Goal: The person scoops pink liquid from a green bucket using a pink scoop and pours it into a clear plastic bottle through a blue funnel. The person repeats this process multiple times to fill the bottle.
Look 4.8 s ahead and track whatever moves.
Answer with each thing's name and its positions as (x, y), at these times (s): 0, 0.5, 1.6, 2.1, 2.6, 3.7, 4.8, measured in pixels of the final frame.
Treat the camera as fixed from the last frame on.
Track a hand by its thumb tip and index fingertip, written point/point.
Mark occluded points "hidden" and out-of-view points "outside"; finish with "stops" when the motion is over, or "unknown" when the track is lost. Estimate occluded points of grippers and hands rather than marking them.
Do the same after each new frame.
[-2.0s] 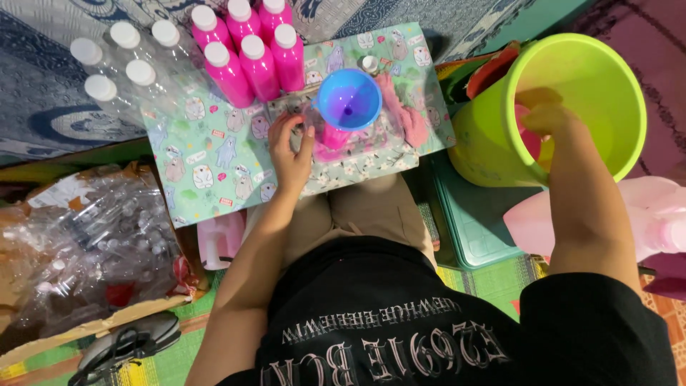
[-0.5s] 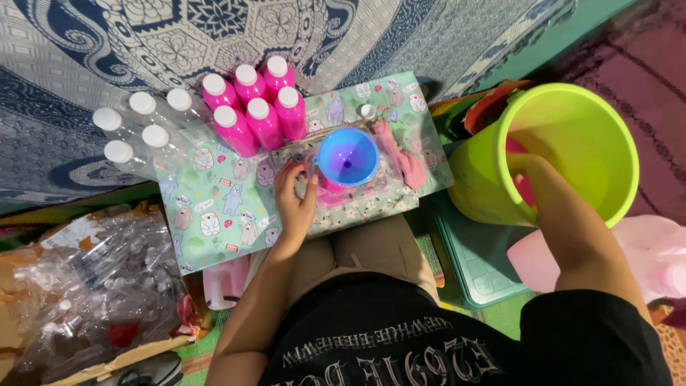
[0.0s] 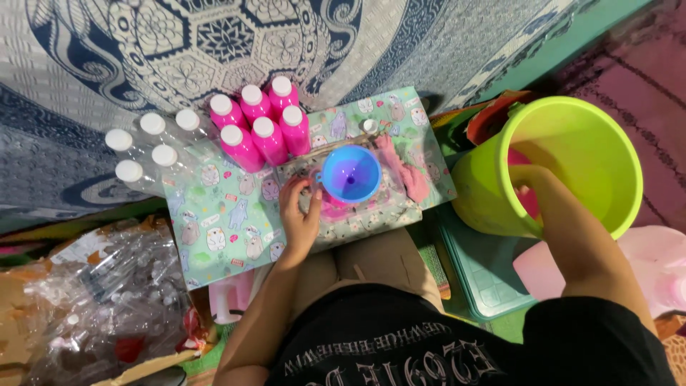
translucent pink scoop: (522, 190) (525, 182) (522, 177) (519, 152) (531, 145) (364, 154) (378, 137)
right hand: (520, 174)/(515, 155) (529, 180)/(527, 178) (537, 176)/(528, 174) (538, 157)/(529, 148) (549, 152)/(551, 152) (391, 157)/(400, 161) (410, 142)/(419, 145)

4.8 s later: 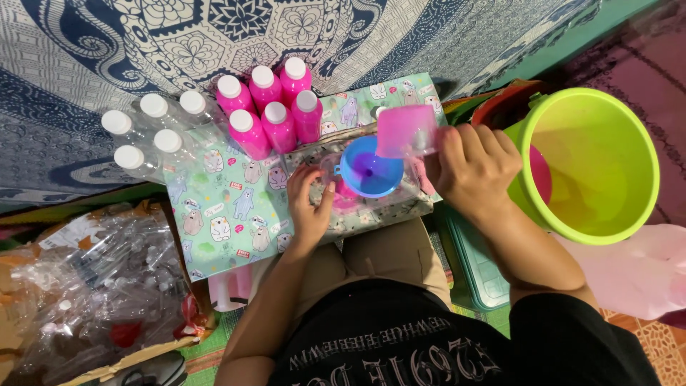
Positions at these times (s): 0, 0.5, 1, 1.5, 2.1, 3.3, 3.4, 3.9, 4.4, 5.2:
translucent pink scoop: (406, 132) (373, 144) (376, 158) (379, 155) (392, 125) (539, 156) (528, 174) (526, 179) (524, 183) (529, 173)
right hand: (441, 139)/(448, 142) (412, 145)/(418, 146) (410, 157)/(420, 158) (410, 154)/(421, 155) (418, 134)/(427, 144) (557, 164)/(559, 167) (533, 176)/(539, 185) (516, 180)/(521, 184) (523, 176)/(523, 177) (533, 171)/(520, 145)

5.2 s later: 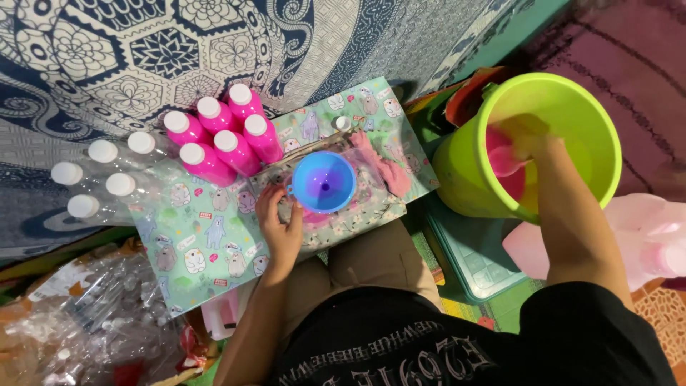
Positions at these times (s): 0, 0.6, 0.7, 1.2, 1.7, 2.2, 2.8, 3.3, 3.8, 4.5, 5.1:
translucent pink scoop: (505, 161) (507, 152) (499, 142) (509, 134) (518, 149) (514, 146) (522, 131) (532, 107) (514, 156) (529, 127) (364, 120)
right hand: (507, 159)/(492, 135) (522, 147)/(497, 128) (514, 145)/(506, 140) (507, 132)/(529, 127) (540, 149)/(526, 124) (530, 150)/(535, 137) (534, 143)/(542, 134) (551, 116)/(543, 118) (542, 163)/(538, 169) (554, 137)/(551, 137) (395, 129)/(410, 137)

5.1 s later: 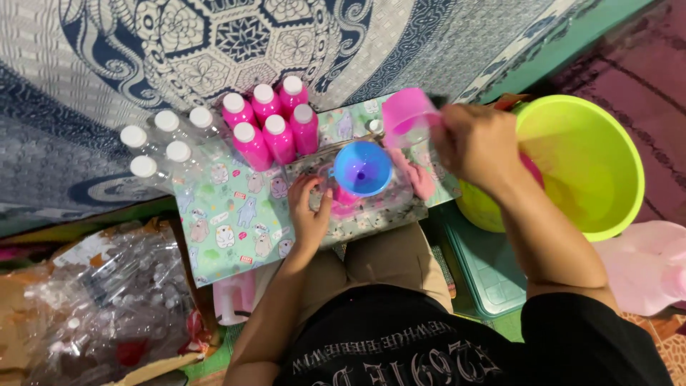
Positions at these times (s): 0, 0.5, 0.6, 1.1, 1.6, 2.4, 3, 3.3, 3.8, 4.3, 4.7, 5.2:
translucent pink scoop: (408, 117) (363, 150) (358, 148) (375, 119) (362, 154) (357, 147) (360, 153) (370, 126) (352, 142) (370, 152) (373, 139) (372, 148)
right hand: (437, 128)/(451, 136) (395, 148)/(403, 161) (388, 148)/(398, 159) (407, 126)/(414, 136) (391, 156)/(401, 164) (389, 149)/(399, 159) (391, 151)/(399, 161) (397, 133)/(409, 142) (384, 141)/(394, 152) (400, 151)/(407, 161) (399, 141)/(410, 152) (399, 148)/(409, 156)

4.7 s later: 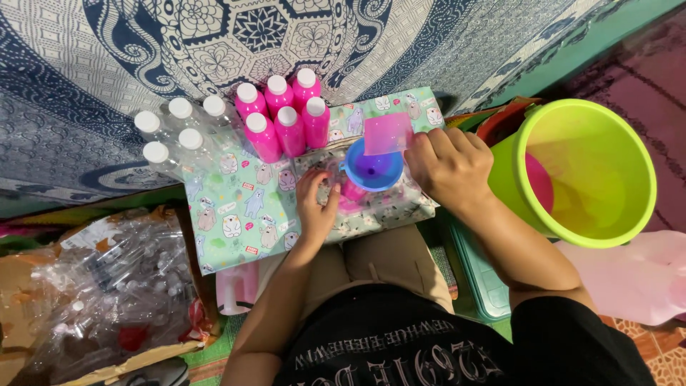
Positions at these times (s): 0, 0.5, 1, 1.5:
translucent pink scoop: (387, 134) (386, 143) (391, 135) (415, 127)
right hand: (414, 137)/(424, 149) (414, 144)/(422, 153) (423, 138)/(431, 144) (454, 136)/(452, 141)

